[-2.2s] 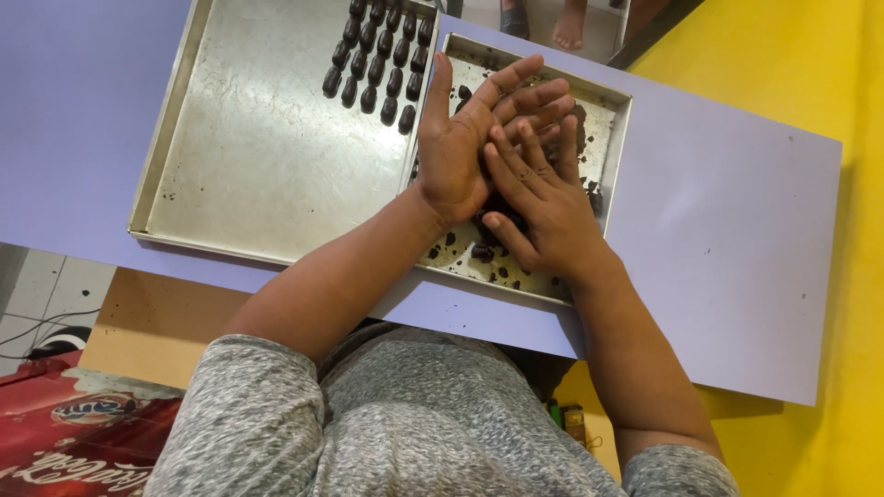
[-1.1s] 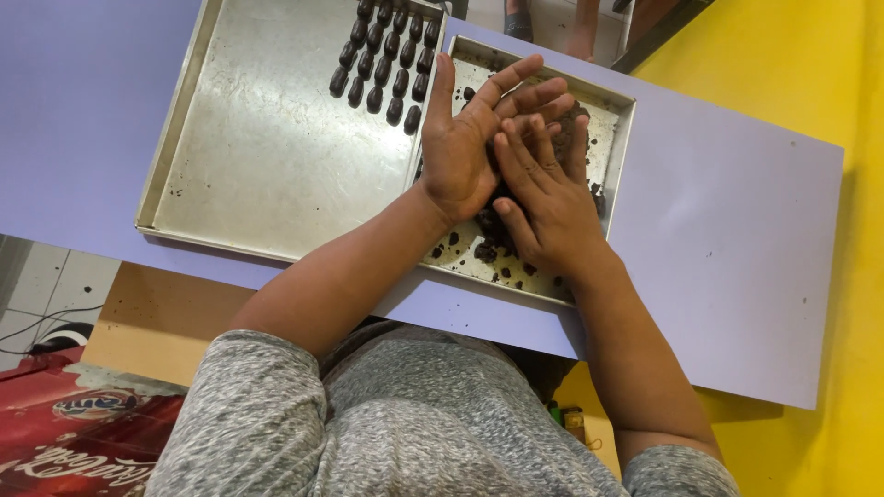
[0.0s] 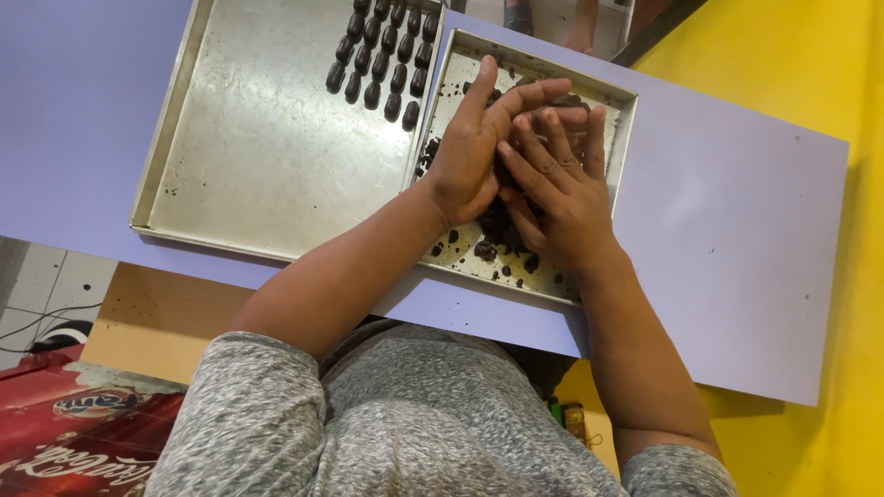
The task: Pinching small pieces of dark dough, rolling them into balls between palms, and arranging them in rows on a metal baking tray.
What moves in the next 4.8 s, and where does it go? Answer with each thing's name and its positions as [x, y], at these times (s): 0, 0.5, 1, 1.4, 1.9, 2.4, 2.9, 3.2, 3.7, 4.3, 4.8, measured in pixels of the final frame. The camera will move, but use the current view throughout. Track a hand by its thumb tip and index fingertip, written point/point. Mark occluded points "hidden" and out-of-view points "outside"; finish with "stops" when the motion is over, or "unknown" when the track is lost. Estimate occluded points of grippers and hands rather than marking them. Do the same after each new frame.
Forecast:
small oval dark dough piece: hidden [506, 171] [501, 163] [497, 156] [493, 147] [494, 146] [496, 146] [491, 149] [497, 154] [503, 160] [501, 172]
left hand: [488, 62]/[571, 91] [492, 66]/[574, 97] [446, 54]/[551, 67] [430, 54]/[536, 55] [424, 54]/[534, 48] [422, 56]/[532, 47] [425, 55]/[534, 46] [425, 56]/[535, 48] [425, 55]/[534, 49] [486, 58]/[572, 94] [483, 60]/[570, 93]
right hand: [504, 182]/[500, 144] [504, 180]/[509, 157] [487, 207]/[482, 160] [490, 203]/[490, 142] [492, 201]/[498, 136] [484, 213]/[485, 149] [494, 195]/[505, 129] [491, 204]/[495, 139] [484, 204]/[490, 141] [504, 177]/[507, 134] [498, 181]/[499, 153]

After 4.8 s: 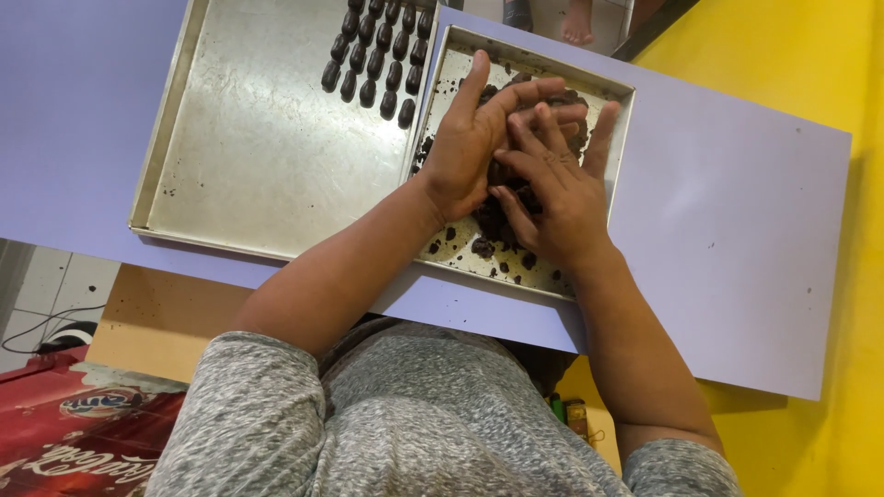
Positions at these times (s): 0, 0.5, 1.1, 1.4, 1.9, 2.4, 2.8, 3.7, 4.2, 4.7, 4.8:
small oval dark dough piece: [497, 170] [498, 171] [499, 173] [525, 166] [542, 159] [497, 164] [501, 171] [511, 189] [488, 198] [300, 96] [301, 96]
left hand: [477, 58]/[566, 89] [430, 49]/[537, 51] [457, 55]/[560, 70] [495, 56]/[562, 71] [533, 152]/[535, 145] [426, 75]/[525, 56] [416, 82]/[518, 58] [469, 98]/[539, 105] [487, 192]/[495, 188] [317, 93]/[310, 98] [318, 94]/[307, 97]
right hand: [495, 179]/[496, 151] [493, 197]/[490, 143] [497, 179]/[495, 150] [517, 175]/[530, 146] [530, 164]/[549, 133] [488, 216]/[491, 149] [475, 232]/[473, 163] [490, 205]/[500, 166] [486, 221]/[495, 159] [501, 183]/[496, 164] [506, 181]/[498, 166]

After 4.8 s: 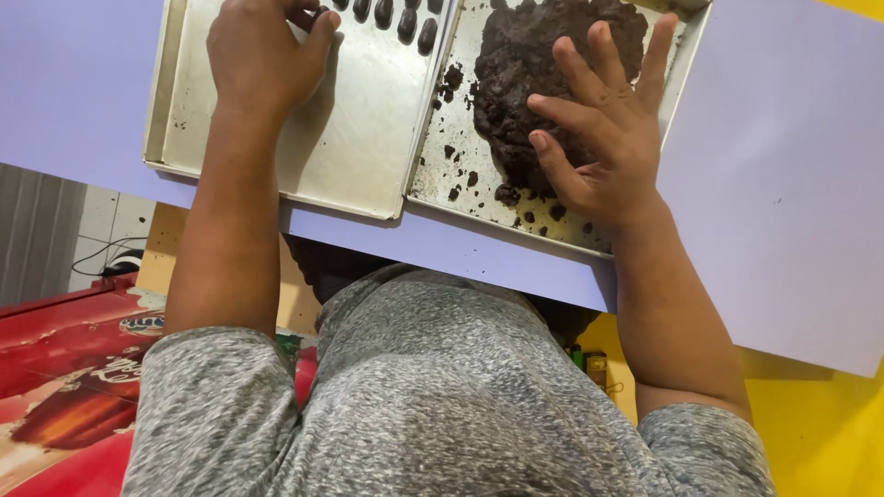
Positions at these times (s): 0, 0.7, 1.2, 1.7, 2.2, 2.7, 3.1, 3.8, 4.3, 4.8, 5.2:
small oval dark dough piece: [311, 19] [334, 27] stops
left hand: [330, 17]/[318, 20] [355, 24]/[336, 6] [598, 53]/[592, 8] [581, 62]/[589, 37] [576, 67]/[584, 55] [579, 74]/[582, 59] [578, 76]/[580, 60] [578, 81]/[580, 64] [581, 83]/[582, 67] [580, 84]/[584, 62] [591, 96]/[577, 57]
right hand: [536, 124]/[526, 106] [531, 110]/[539, 66] [550, 111]/[552, 69] [559, 97]/[564, 83] [580, 78]/[598, 31] [594, 63]/[617, 16] [609, 27]/[621, 1] [627, 23]/[630, 16] [618, 28]/[636, 19] [611, 33]/[640, 8] [588, 80]/[600, 62]

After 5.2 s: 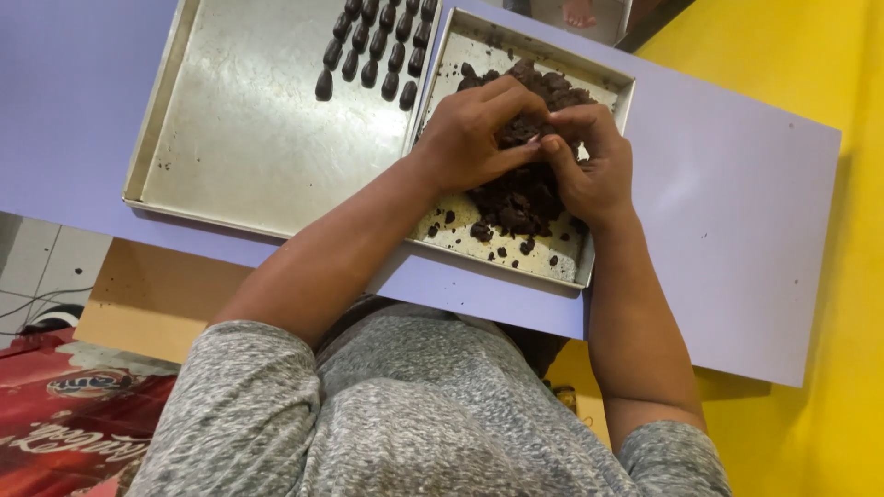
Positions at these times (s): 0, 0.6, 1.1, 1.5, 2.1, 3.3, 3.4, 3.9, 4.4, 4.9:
left hand: [552, 149]/[540, 117] [548, 134]/[549, 112] [549, 149]/[554, 119] [551, 122]/[548, 135] [471, 48]/[561, 57] [501, 63]/[545, 91] [499, 60]/[544, 89] [492, 69]/[585, 86] [533, 123]/[594, 79] [488, 75]/[604, 67]
right hand: [548, 135]/[556, 122] [552, 131]/[560, 114] [568, 133]/[556, 144] [547, 132]/[551, 96] [493, 166]/[515, 84] [480, 193]/[489, 114] [479, 194]/[489, 114] [502, 189]/[522, 105] [492, 217]/[495, 113] [470, 264]/[464, 178]

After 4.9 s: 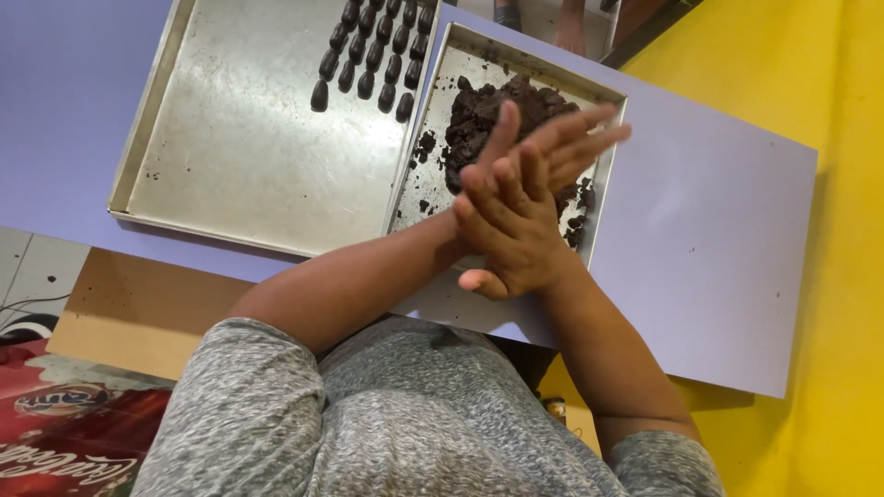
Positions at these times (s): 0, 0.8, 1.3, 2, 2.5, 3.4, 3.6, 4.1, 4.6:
left hand: [488, 92]/[602, 86] [488, 86]/[612, 100] [476, 87]/[609, 99] [494, 107]/[615, 123] [486, 108]/[605, 117] [499, 108]/[581, 106] [534, 126]/[580, 122] [517, 43]/[571, 37] [455, 40]/[540, 23]
right hand: [468, 278]/[464, 194] [457, 230]/[461, 137] [414, 269]/[399, 180] [461, 264]/[429, 200] [469, 252]/[451, 169] [470, 244]/[453, 138] [525, 144]/[552, 36] [519, 164]/[532, 85] [503, 207]/[501, 127]

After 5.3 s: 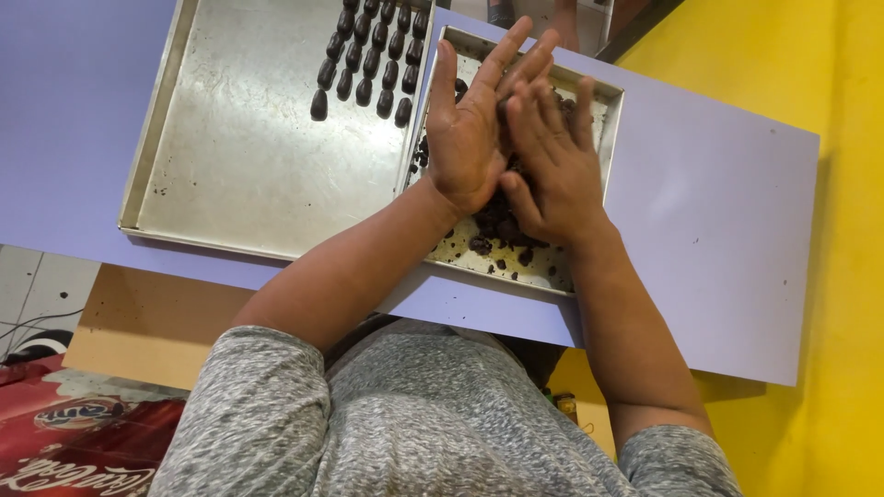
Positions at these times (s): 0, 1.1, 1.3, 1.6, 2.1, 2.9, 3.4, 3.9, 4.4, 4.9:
small oval dark dough piece: [504, 113] [520, 121] [509, 129] [518, 122] [509, 126] [514, 126] [512, 131] [518, 124] [512, 124] hidden
left hand: [442, 49]/[529, 19] [467, 58]/[557, 40] [465, 57]/[554, 40] [466, 57]/[555, 42] [465, 59]/[552, 42] [466, 58]/[555, 43] [468, 58]/[557, 44] [467, 59]/[559, 47] [463, 60]/[552, 46] [462, 61]/[551, 48]
right hand: [504, 175]/[510, 107] [512, 175]/[541, 103] [505, 191]/[518, 122] [520, 173]/[531, 106] [515, 179]/[518, 116] [516, 177]/[523, 113] [514, 172]/[521, 120] [523, 166]/[527, 116] [518, 175]/[521, 115] [505, 203]/[497, 144]

